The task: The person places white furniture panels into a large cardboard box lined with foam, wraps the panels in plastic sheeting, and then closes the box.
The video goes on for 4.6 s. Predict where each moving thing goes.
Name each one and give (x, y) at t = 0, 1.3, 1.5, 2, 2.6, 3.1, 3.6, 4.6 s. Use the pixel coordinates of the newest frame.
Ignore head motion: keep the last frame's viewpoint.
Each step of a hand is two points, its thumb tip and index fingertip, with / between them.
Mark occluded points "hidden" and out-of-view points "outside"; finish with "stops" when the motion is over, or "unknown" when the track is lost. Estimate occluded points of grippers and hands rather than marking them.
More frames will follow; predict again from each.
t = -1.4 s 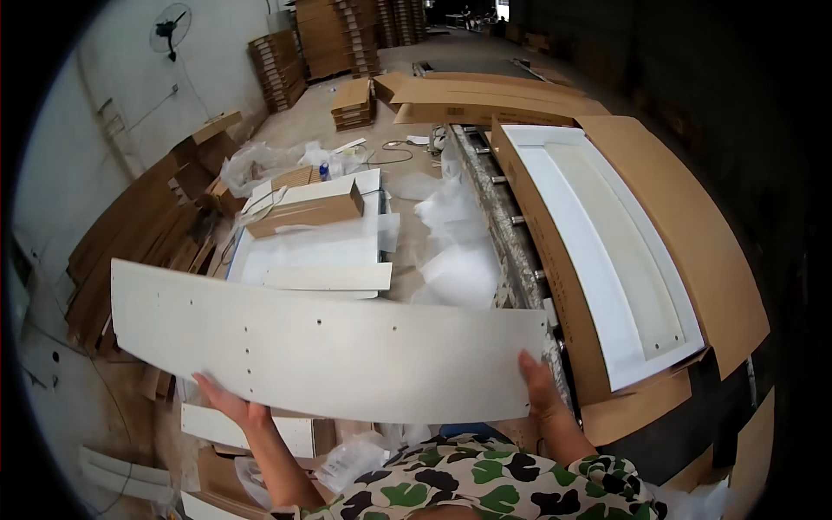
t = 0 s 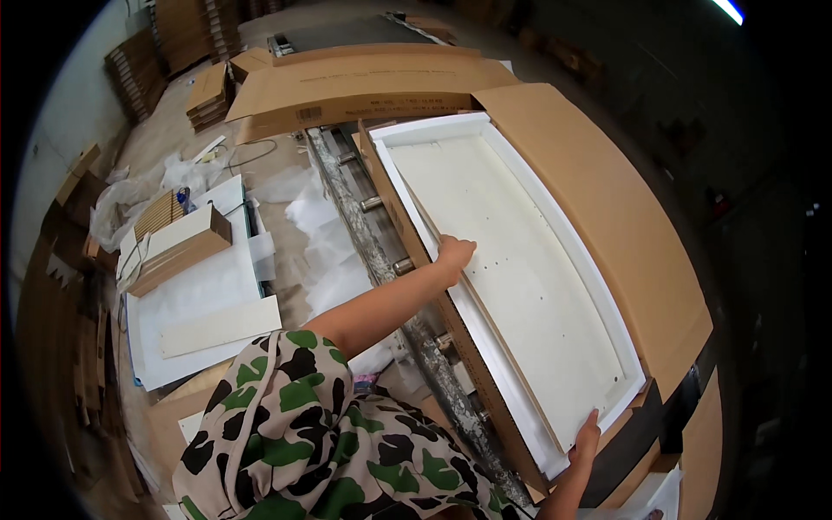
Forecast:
wide white drilled panel: (520, 292) (546, 327) stops
left hand: (472, 242)/(460, 243) (327, 450)/(325, 453) (330, 479)/(332, 483) (352, 509)/(358, 509) (375, 506)/(379, 505) (360, 485)/(362, 490) (359, 483)/(359, 492) (331, 457)/(330, 443)
right hand: (598, 411)/(583, 413) (473, 293)/(468, 290) (358, 401)/(354, 393) (288, 447)/(287, 440) (338, 468)/(339, 465) (391, 440)/(397, 439) (384, 444)/(390, 444) (453, 431)/(471, 408)

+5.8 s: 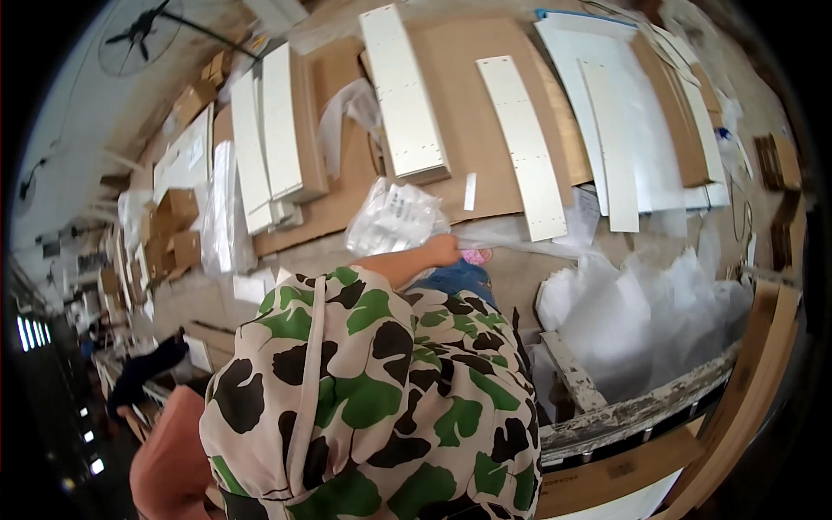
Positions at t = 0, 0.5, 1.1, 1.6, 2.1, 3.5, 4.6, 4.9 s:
long foam-lined cardboard box: (767, 370) (767, 370) (767, 370) (767, 370) (767, 370) (748, 427) (734, 431) (728, 429)
left hand: (459, 257)/(453, 253) (399, 297)/(397, 295) (461, 196)/(453, 192) (655, 283)/(648, 281) (784, 330)/(784, 327) (758, 387)/(757, 381) (713, 491)/(715, 499) (719, 463)/(717, 465)
right hand: (557, 513)/(562, 514) (593, 390)/(604, 379) (536, 418)/(545, 414) (610, 401)/(616, 399) (695, 412)/(691, 418) (697, 446)/(690, 440) (738, 409)/(725, 429) (734, 408)/(719, 428)

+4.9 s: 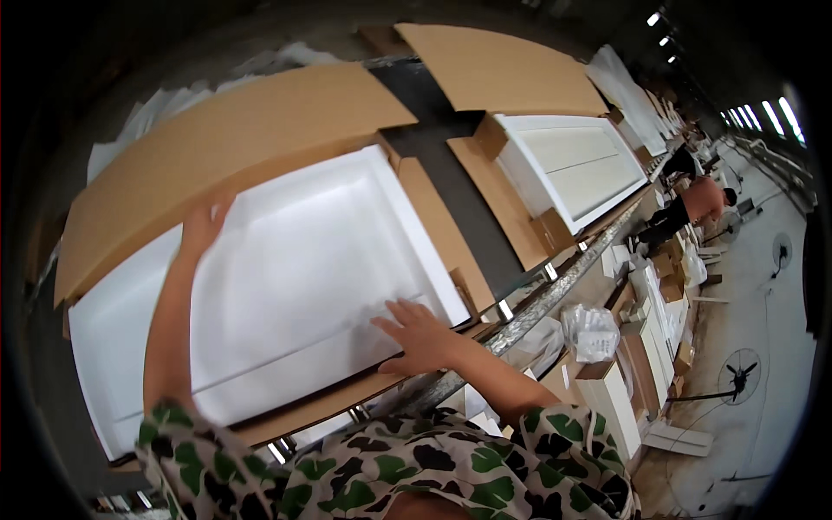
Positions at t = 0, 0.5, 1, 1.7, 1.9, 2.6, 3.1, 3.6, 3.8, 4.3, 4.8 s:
long foam-lined cardboard box: (266, 292) (292, 283) stops
long white foam strip: (286, 370) (295, 367) (332, 356) (360, 351) stops
long white drilled panel: (491, 473) (491, 473) (491, 473) (491, 473) (491, 473) (491, 473) (491, 473) (489, 472) (496, 470) (522, 430) (519, 432)
left hand: (231, 205)/(220, 197) (208, 421)/(182, 399) (197, 415)/(209, 432) (269, 316)/(262, 313) (460, 368)/(473, 358) (539, 440)/(540, 436) (485, 413)/(487, 405) (503, 447)/(498, 436) (517, 445)/(513, 435) (523, 398)/(524, 388) (513, 392)/(513, 382)
right hand: (389, 362)/(381, 310) (400, 353)/(389, 321) (401, 331)/(420, 329) (510, 376)/(513, 367) (502, 459)/(502, 460) (487, 476)/(481, 477) (443, 442)/(433, 441) (488, 464)/(480, 453) (498, 469)/(489, 464) (518, 426)/(509, 422) (510, 422)/(499, 419)

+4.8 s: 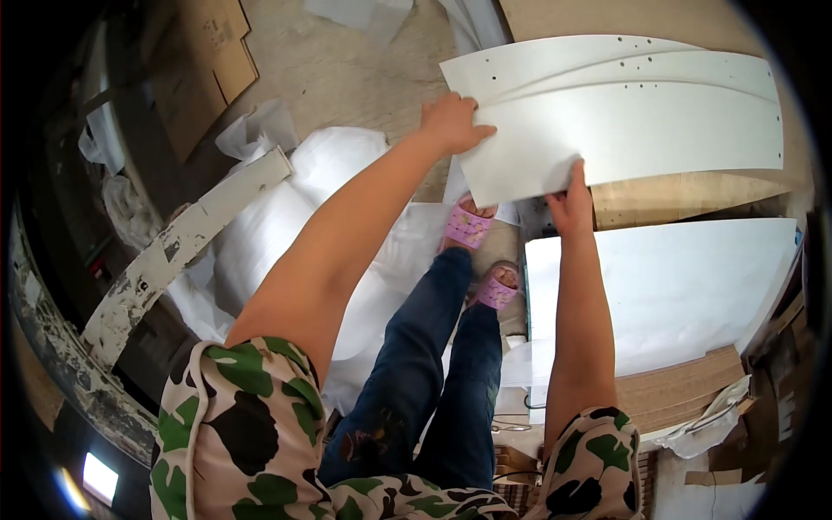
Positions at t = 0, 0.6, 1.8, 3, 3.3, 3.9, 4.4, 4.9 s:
long white drilled panel: (630, 133) (686, 310) hidden (244, 477) (250, 476) (225, 472) (215, 470) (215, 471)
long white drilled panel: (624, 70) (731, 251) outside (249, 498) (253, 495) (228, 491) (218, 485) (220, 491)
left hand: (492, 131)/(469, 106) (595, 402)/(570, 366) outside (251, 491)/(250, 478) (258, 486)/(264, 477) (257, 485)/(244, 486) (276, 485)/(262, 485) (275, 480)/(265, 479)
right hand: (583, 164)/(562, 168) (646, 369)/(617, 346) unknown

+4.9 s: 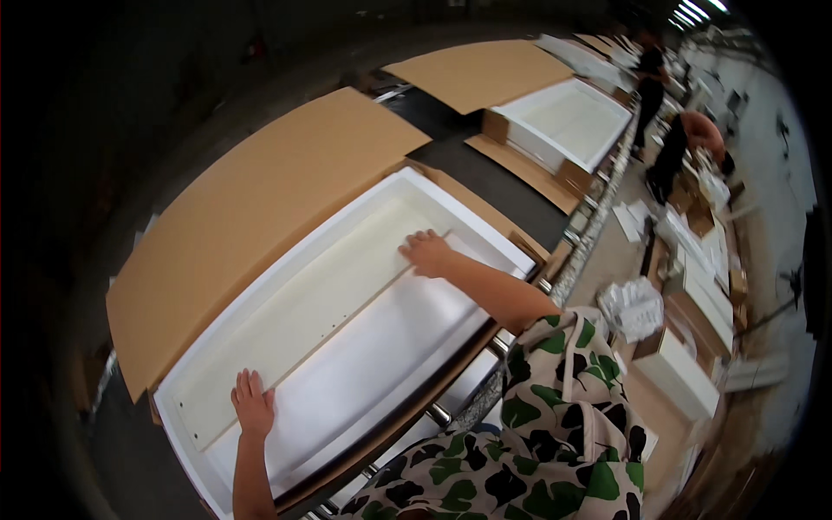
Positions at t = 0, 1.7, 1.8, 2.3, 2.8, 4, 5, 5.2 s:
long white drilled panel: (312, 305) (386, 277) (386, 277) (386, 277) hidden hidden hidden hidden
left hand: (270, 393)/(253, 375) (512, 374)/(524, 355) (505, 375)/(518, 359) (503, 373)/(511, 355) (616, 235)/(615, 233) (638, 234)/(637, 233) (597, 224)/(591, 223) (600, 232)/(594, 233)
right hand: (411, 271)/(401, 251) (597, 463)/(596, 465) (592, 467)/(589, 471) (592, 451)/(589, 453) (646, 316)/(644, 318) (630, 349)/(623, 352) (651, 288)/(648, 294) (648, 295)/(645, 301)

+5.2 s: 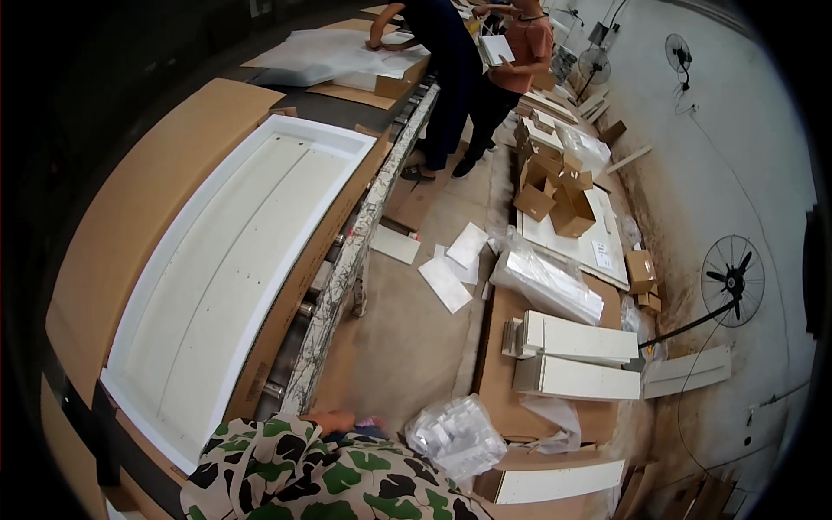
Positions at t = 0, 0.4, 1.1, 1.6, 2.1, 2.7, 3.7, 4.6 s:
small white packet: hidden hidden hidden hidden hidden hidden (405, 484) (549, 396)
left hand: (354, 431)/(349, 427) (354, 408)/(349, 403) (447, 426)/(442, 419) (425, 399)/(432, 392) (424, 398)/(428, 391) (429, 400)/(430, 393) (431, 403)/(430, 396) (543, 339)/(545, 324)
right hand: (453, 487)/(454, 488) (445, 481)/(447, 480) (438, 500)/(433, 504) (435, 441)/(430, 442) (417, 462)/(413, 457) (412, 437)/(414, 439) (398, 489)/(402, 493) (543, 393)/(539, 400)

